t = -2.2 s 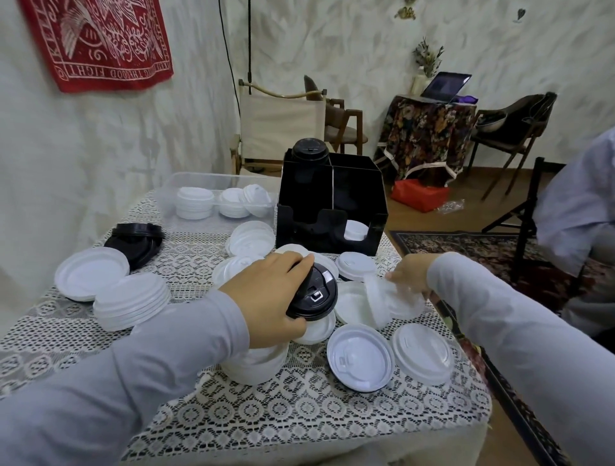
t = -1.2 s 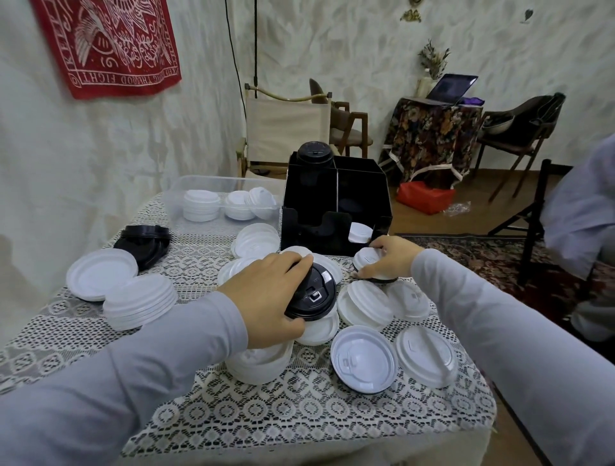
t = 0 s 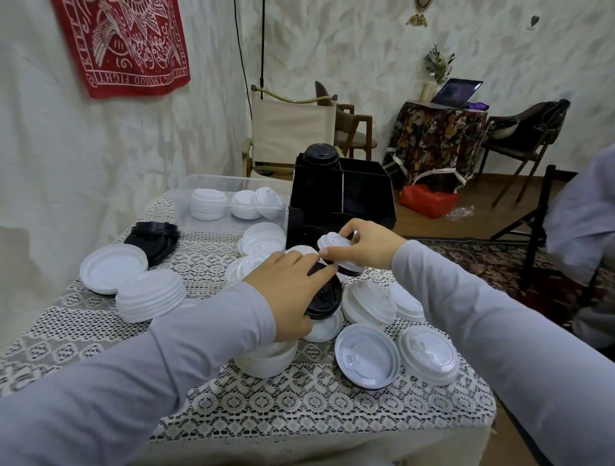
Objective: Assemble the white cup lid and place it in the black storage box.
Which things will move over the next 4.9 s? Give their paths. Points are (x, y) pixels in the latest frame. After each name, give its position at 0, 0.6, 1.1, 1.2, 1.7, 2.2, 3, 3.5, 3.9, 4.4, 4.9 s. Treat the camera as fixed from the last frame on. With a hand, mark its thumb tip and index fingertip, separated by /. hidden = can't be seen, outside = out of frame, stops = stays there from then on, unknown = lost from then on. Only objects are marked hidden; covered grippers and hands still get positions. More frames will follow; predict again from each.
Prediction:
stack of black cup lids: (320, 293) (312, 295) (307, 289) (303, 287) (294, 282) (293, 277) (290, 284) (296, 275) (283, 269) stops
short stack of white lids: (337, 248) (363, 250) (406, 295) (405, 294) (405, 298) stops
black cup lid: hidden (334, 268) (334, 268) (334, 268) (333, 265) (329, 255) (299, 280) hidden hidden hidden hidden
left hand: (315, 309)/(343, 253) (310, 314)/(330, 260) (308, 306)/(322, 254) (306, 304)/(318, 254) (295, 301)/(308, 247) (285, 303)/(300, 222) (285, 302)/(305, 218) (295, 311)/(311, 227) (287, 295)/(293, 225) stops
right hand: (316, 252)/(337, 240) (348, 259)/(363, 236) (400, 318)/(395, 277) (400, 318)/(391, 272) (318, 264)/(336, 242) (333, 281)/(322, 228) (318, 295)/(283, 263) (313, 283)/(284, 253) (330, 246)/(311, 233) (328, 277)/(329, 276) (329, 262)/(327, 265)

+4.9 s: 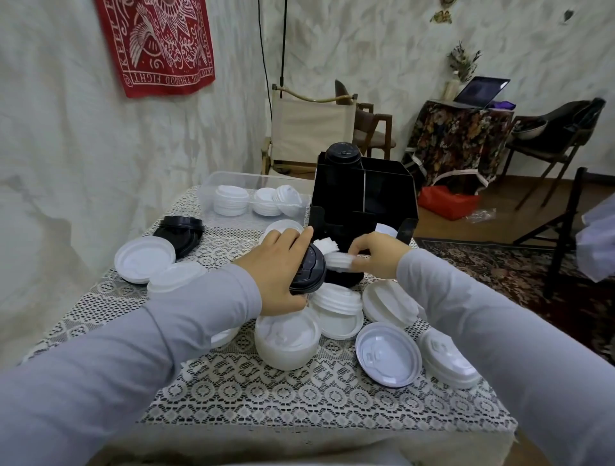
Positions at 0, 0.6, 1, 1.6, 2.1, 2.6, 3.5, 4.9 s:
stack of black cup lids: (305, 268) (304, 269) (304, 269) (306, 269) (308, 270) (307, 261) (313, 262) (272, 257)
nested white cup lids: (341, 261) (388, 259) (385, 273) stops
black cup lid: (344, 277) (369, 258) (375, 259) (377, 261) (343, 230) (324, 256) hidden hidden
left hand: (309, 293)/(316, 221) (308, 294)/(315, 222) (309, 295)/(315, 223) (311, 296)/(316, 224) (315, 298)/(311, 213) (315, 290)/(310, 201) (316, 296)/(323, 211) (283, 285)/(281, 220)
right hand: (350, 260)/(347, 263) (405, 247)/(400, 258) (401, 247)/(391, 236) (370, 271)/(379, 238) (338, 244)/(343, 204) (306, 293)/(304, 224) (297, 302)/(311, 233) (329, 252)/(315, 228)

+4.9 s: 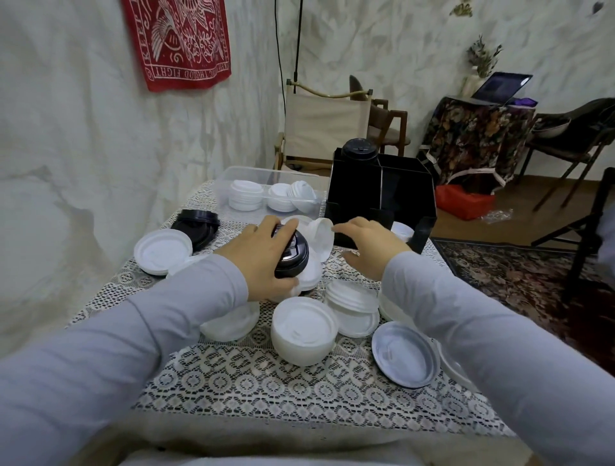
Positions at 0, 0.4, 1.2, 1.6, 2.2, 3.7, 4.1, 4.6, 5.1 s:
stack of black cup lids: (289, 253) (286, 247) (262, 247) (258, 247) (252, 249) (259, 253) (263, 255) (258, 253) (257, 254)
white cup lid: (320, 239) (322, 244) (355, 254) hidden hidden hidden hidden hidden hidden
white cup lid: (307, 270) (307, 270) (292, 264) (331, 250) (334, 257) (334, 257) (334, 257) hidden hidden
stack of white cup lids: hidden hidden (287, 274) (287, 274) (284, 266) (373, 249) (379, 265) (388, 257) (388, 257)
black cup lid: hidden hidden hidden hidden hidden (298, 277) (298, 277) (290, 275) (297, 242)
left hand: (299, 280)/(298, 216) (299, 271)/(291, 206) (276, 268)/(266, 207) (273, 269)/(261, 207) (268, 271)/(256, 209) (272, 275)/(263, 216) (275, 277)/(268, 217) (271, 274)/(265, 213) (269, 275)/(264, 214)
right hand: (345, 250)/(332, 225) (343, 246)/(309, 225) (285, 289)/(280, 239) (320, 269)/(325, 229) (285, 294)/(276, 242) (365, 259)/(369, 237) (344, 266)/(342, 233) (305, 279)/(297, 278) (306, 259)/(307, 257)

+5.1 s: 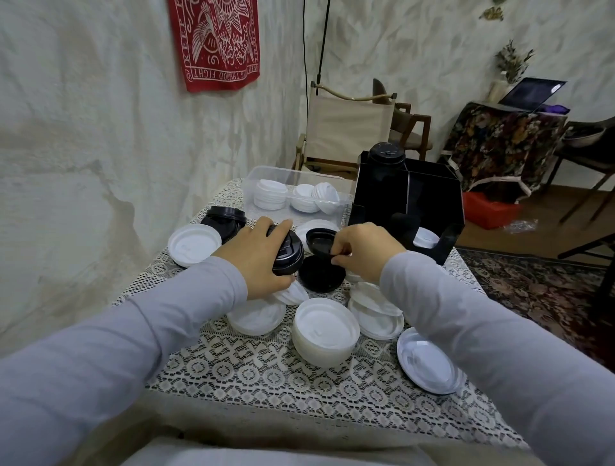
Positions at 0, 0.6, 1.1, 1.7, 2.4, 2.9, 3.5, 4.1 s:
stack of black cup lids: (285, 252) (284, 253) (287, 254) (292, 256) (302, 258) (308, 259) (310, 254) (314, 248)
black cup lid: (324, 242) (322, 268) (324, 264) (325, 266) (319, 228) (315, 244) hidden hidden
left hand: (297, 273)/(293, 213) (294, 275)/(291, 215) (297, 276)/(294, 216) (301, 281)/(305, 218) (314, 294)/(308, 211) (314, 294)/(309, 200) (315, 279)/(311, 204) (327, 282)/(317, 196)
right hand: (332, 260)/(333, 258) (344, 278)/(336, 278) (343, 255)/(336, 244) (330, 290)/(314, 243) (305, 255)/(304, 198) (298, 278)/(297, 219) (308, 279)/(290, 224) (322, 277)/(301, 227)

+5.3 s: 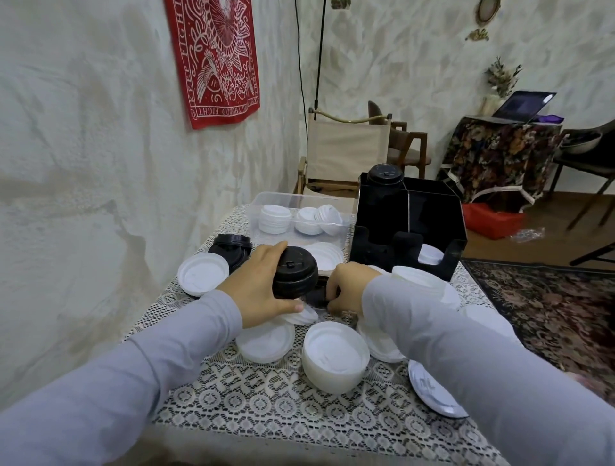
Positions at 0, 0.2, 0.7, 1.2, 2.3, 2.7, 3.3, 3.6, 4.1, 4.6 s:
stack of black cup lids: (294, 272) (289, 271) (291, 273) (293, 278) (324, 278) (328, 282) (362, 254) (400, 236) (439, 215) (438, 210)
black cup lid: (321, 291) (330, 271) (331, 291) (325, 294) (329, 270) hidden hidden hidden hidden hidden
left hand: (307, 305)/(288, 235) (304, 301)/(283, 234) (304, 303)/(285, 236) (302, 310)/(289, 240) (330, 314)/(317, 228) (332, 310)/(327, 234) (364, 282)/(363, 219) (402, 265)/(397, 197) (397, 234)/(397, 210) (389, 237)/(389, 231)
right hand: (333, 303)/(333, 304) (337, 267)/(334, 271) (362, 274)/(356, 272) (321, 316)/(313, 270) (311, 304)/(303, 257) (310, 302)/(310, 261) (356, 283)/(348, 229) (396, 267)/(390, 223) (440, 240)/(439, 198) (438, 233)/(437, 189)

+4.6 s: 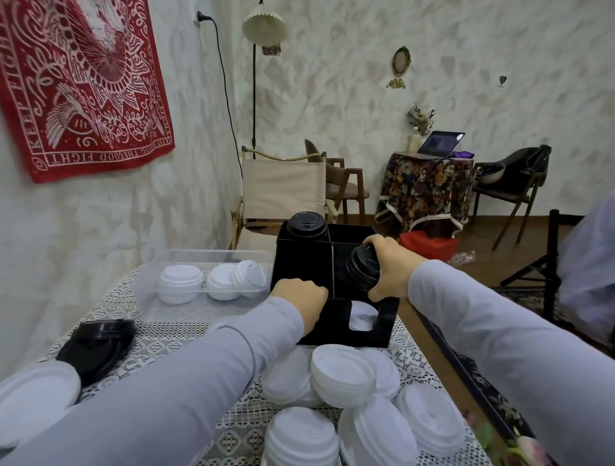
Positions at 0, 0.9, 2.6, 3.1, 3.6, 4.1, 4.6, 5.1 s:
stack of black cup lids: (364, 266) (371, 218) hidden hidden hidden hidden hidden hidden
black storage box: (333, 284) (340, 271) (341, 274) (340, 273) (340, 272) (338, 271) (335, 275) (331, 281)
left hand: (312, 303)/(313, 294) (302, 336)/(318, 321) (302, 346)/(317, 335) unknown
right hand: (366, 295)/(362, 242) (370, 253)/(374, 191) (350, 250)/(370, 222) unknown

